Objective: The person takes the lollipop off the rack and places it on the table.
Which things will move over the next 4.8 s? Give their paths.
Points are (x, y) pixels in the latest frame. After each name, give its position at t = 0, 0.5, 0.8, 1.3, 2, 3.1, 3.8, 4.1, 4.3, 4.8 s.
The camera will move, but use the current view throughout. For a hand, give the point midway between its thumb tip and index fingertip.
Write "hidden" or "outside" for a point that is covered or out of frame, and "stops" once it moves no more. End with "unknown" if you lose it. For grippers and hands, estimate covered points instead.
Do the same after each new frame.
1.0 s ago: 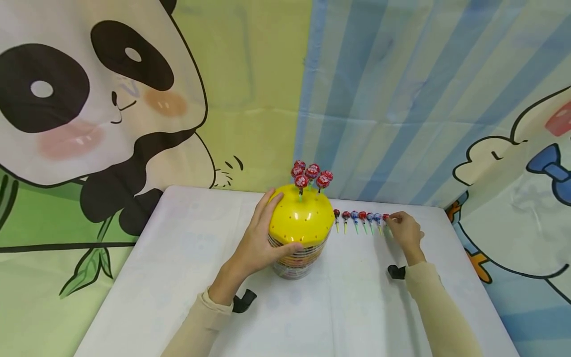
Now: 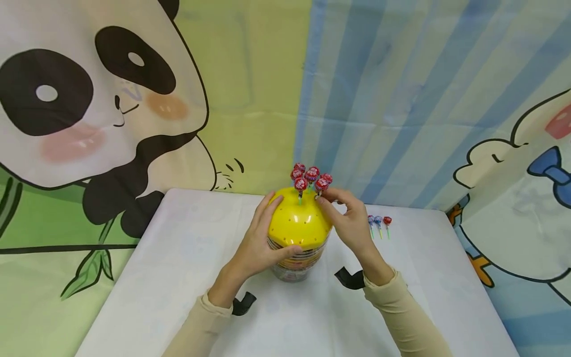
red lollipop with yellow stick: (321, 186) (327, 184) (343, 188) (352, 215) (341, 238) stops
red lollipop: (327, 179) (327, 179) (327, 179) (327, 179) (327, 179) (327, 179) (326, 181) (328, 179) (334, 178) (354, 209)
right hand: (318, 198) (321, 195) (338, 201) (350, 225) (340, 248) (344, 238) (323, 191) (324, 187) (330, 188) (352, 216)

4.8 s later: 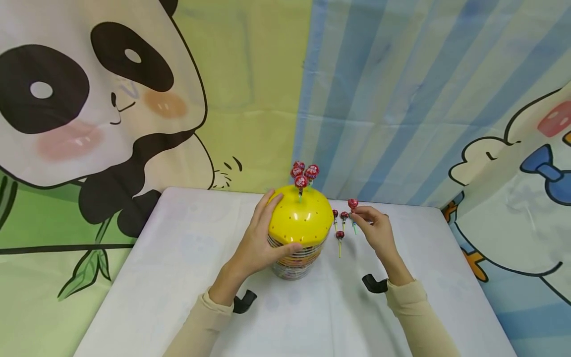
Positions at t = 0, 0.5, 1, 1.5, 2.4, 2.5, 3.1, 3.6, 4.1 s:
red lollipop: (352, 206) (353, 229) (348, 237) stops
red lollipop with green stick: (301, 183) (301, 183) (301, 183) (301, 183) (301, 183) (301, 183) (301, 184) (311, 180) (341, 190)
right hand: (351, 214) (353, 237) (350, 245) (349, 246) (337, 206) (328, 203) (299, 195) (308, 192) (336, 201)

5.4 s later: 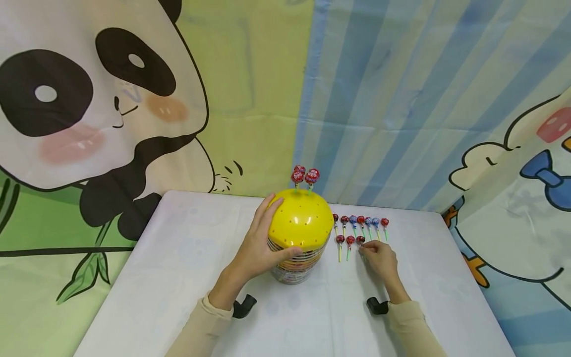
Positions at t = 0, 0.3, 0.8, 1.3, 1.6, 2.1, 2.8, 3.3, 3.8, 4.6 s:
red lollipop with green stick: (310, 178) (310, 178) (310, 178) (310, 178) (310, 178) (311, 179) (338, 185) (367, 218) (369, 238) (366, 242)
right hand: (361, 249) (359, 249) (360, 247) (342, 201) (322, 191) (310, 188) (334, 195) (365, 226) (369, 245) (366, 250)

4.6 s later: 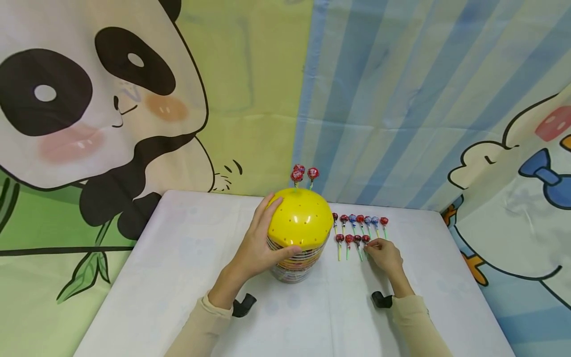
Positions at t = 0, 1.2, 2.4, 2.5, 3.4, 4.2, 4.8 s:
red lollipop: (313, 175) (313, 175) (322, 170) (328, 172) (371, 231) (375, 242) (375, 243)
right hand: (366, 248) (350, 209) (317, 179) (323, 181) (374, 238) (381, 247) (378, 247)

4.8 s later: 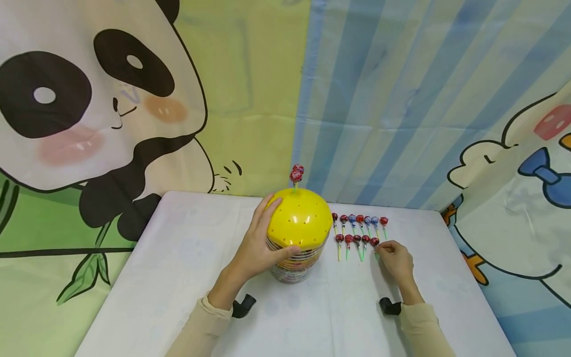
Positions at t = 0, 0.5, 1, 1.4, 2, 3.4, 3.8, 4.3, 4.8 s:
red lollipop with green stick: (295, 178) (295, 178) (296, 178) (295, 176) (330, 177) (384, 243) stops
right hand: (377, 247) (331, 193) (293, 186) (292, 183) (324, 184) (386, 250) stops

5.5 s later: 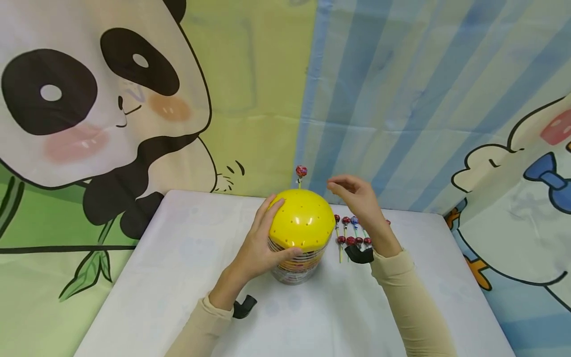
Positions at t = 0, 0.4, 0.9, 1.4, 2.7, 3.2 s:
red lollipop with yellow stick: (301, 174) (301, 173) (303, 174) (322, 165) (398, 246) (394, 246)
right hand: (328, 185) (302, 181) (298, 182) (316, 174) (400, 255) (395, 255)

